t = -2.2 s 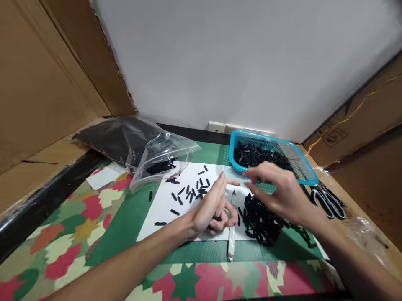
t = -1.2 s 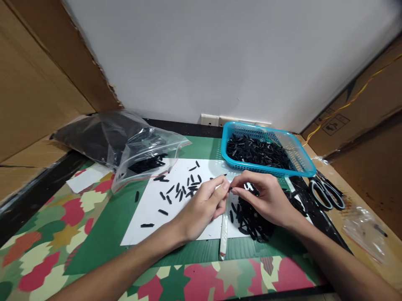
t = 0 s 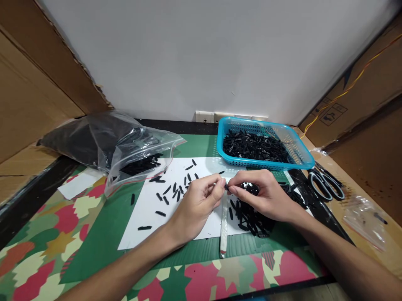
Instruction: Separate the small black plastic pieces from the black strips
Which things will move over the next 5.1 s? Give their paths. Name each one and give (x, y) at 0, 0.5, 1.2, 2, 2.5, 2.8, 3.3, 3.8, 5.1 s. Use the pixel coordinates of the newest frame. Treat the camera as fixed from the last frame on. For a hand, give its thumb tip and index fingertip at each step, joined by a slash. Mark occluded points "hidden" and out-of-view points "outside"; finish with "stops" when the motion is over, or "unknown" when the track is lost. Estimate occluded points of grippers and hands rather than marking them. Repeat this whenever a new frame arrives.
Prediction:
left hand: (228, 180)/(216, 199) (231, 185)/(220, 204) (229, 185)/(218, 206) (224, 178)/(221, 198) (226, 183)/(218, 202) (225, 185)/(220, 201) (226, 187)/(221, 203) (222, 183)/(220, 199) (226, 188)/(221, 204)
right hand: (230, 189)/(228, 195) (231, 195)/(227, 204) (232, 192)/(234, 205) (231, 189)/(232, 189) (233, 185)/(228, 188) (234, 185)/(228, 184) (231, 185)/(231, 187) (234, 185)/(236, 187) (232, 185)/(229, 190)

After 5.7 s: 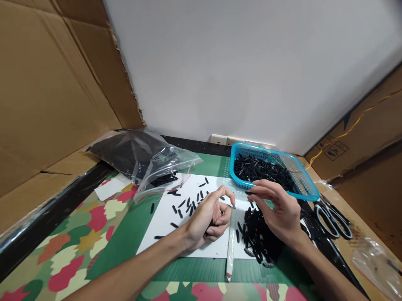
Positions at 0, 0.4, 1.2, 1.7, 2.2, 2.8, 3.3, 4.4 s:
left hand: (225, 186)/(232, 204) (224, 187)/(232, 202) (233, 189)/(244, 194) (239, 200)/(237, 214) (240, 198)/(237, 211) (240, 196)/(231, 210) (240, 196)/(230, 213) (233, 193)/(240, 193)
right hand: (251, 197)/(251, 187) (270, 178)/(268, 168) (219, 237)/(218, 242) (252, 202)/(249, 206) (247, 203)/(246, 203) (247, 204)/(242, 205) (245, 205)/(241, 204) (221, 236)/(217, 234)

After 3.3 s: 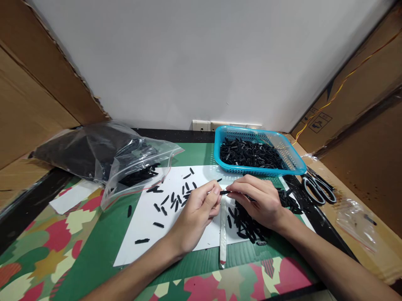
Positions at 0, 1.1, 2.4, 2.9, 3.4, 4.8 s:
left hand: (224, 185)/(216, 204) (217, 183)/(227, 180) (227, 187)/(222, 207) (224, 185)/(223, 203) (223, 184)/(219, 207) (213, 177)/(220, 176)
right hand: (231, 193)/(227, 192) (207, 231)/(205, 229) (230, 192)/(232, 196) (232, 189)/(229, 192) (231, 192)/(229, 194) (208, 230)/(207, 229)

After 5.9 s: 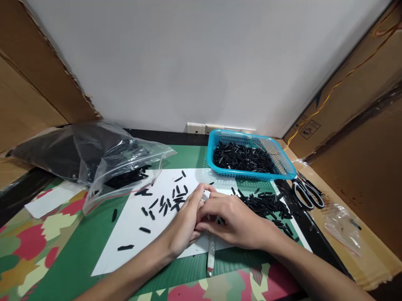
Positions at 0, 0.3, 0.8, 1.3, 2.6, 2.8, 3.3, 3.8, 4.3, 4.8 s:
left hand: (207, 182)/(215, 191) (201, 182)/(210, 188) (211, 186)/(209, 203) (211, 187)/(210, 202) (215, 192)/(215, 203) (216, 194)/(216, 204) (215, 193)/(217, 205) (216, 193)/(217, 204) (217, 195)/(220, 205) (216, 193)/(217, 202)
right hand: (198, 226)/(197, 230) (201, 216)/(196, 222) (217, 191)/(213, 192) (216, 193)/(215, 192) (219, 192)/(215, 198) (217, 194)/(217, 199) (217, 201)/(216, 201) (217, 199)/(216, 201) (218, 200)/(216, 208) (219, 196)/(216, 201)

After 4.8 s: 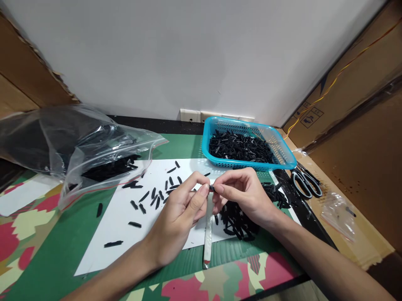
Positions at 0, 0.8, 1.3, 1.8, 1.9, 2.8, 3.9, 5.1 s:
left hand: (212, 185)/(213, 195) (215, 188)/(213, 196) (196, 173)/(209, 172) (190, 175)/(212, 169) (193, 173)/(214, 172) (205, 182)/(205, 198) (207, 183)/(203, 199) (205, 181)/(198, 199)
right hand: (215, 190)/(212, 194) (217, 189)/(216, 191) (197, 223)/(196, 223) (186, 232)/(196, 229) (192, 227)/(195, 224) (214, 195)/(212, 186) (213, 198)/(212, 194) (217, 201)/(212, 206)

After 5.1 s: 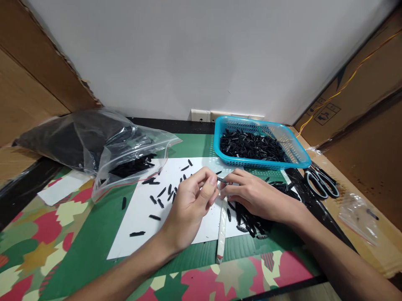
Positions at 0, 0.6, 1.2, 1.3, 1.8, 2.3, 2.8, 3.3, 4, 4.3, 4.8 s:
white pen-like tool: (222, 227) (232, 212) (211, 228) stops
short black strip: (221, 180) (212, 167) (224, 183) (226, 184) hidden hidden hidden hidden hidden hidden hidden
left hand: (220, 176)/(213, 193) (210, 165)/(208, 179) (223, 178)/(219, 198) (226, 181)/(219, 206) (214, 174)/(226, 163) (218, 182)/(227, 165) (208, 169)/(224, 174) (222, 180)/(218, 201) (218, 184)/(219, 196) (221, 184)/(218, 199) (220, 181)/(217, 197)
right hand: (229, 197)/(224, 201) (243, 181)/(244, 187) (228, 189)/(221, 177) (230, 190)/(222, 183) (217, 215)/(216, 217) (202, 222)/(208, 227) (219, 201)/(214, 203) (231, 190)/(223, 191) (231, 184)/(229, 193) stops

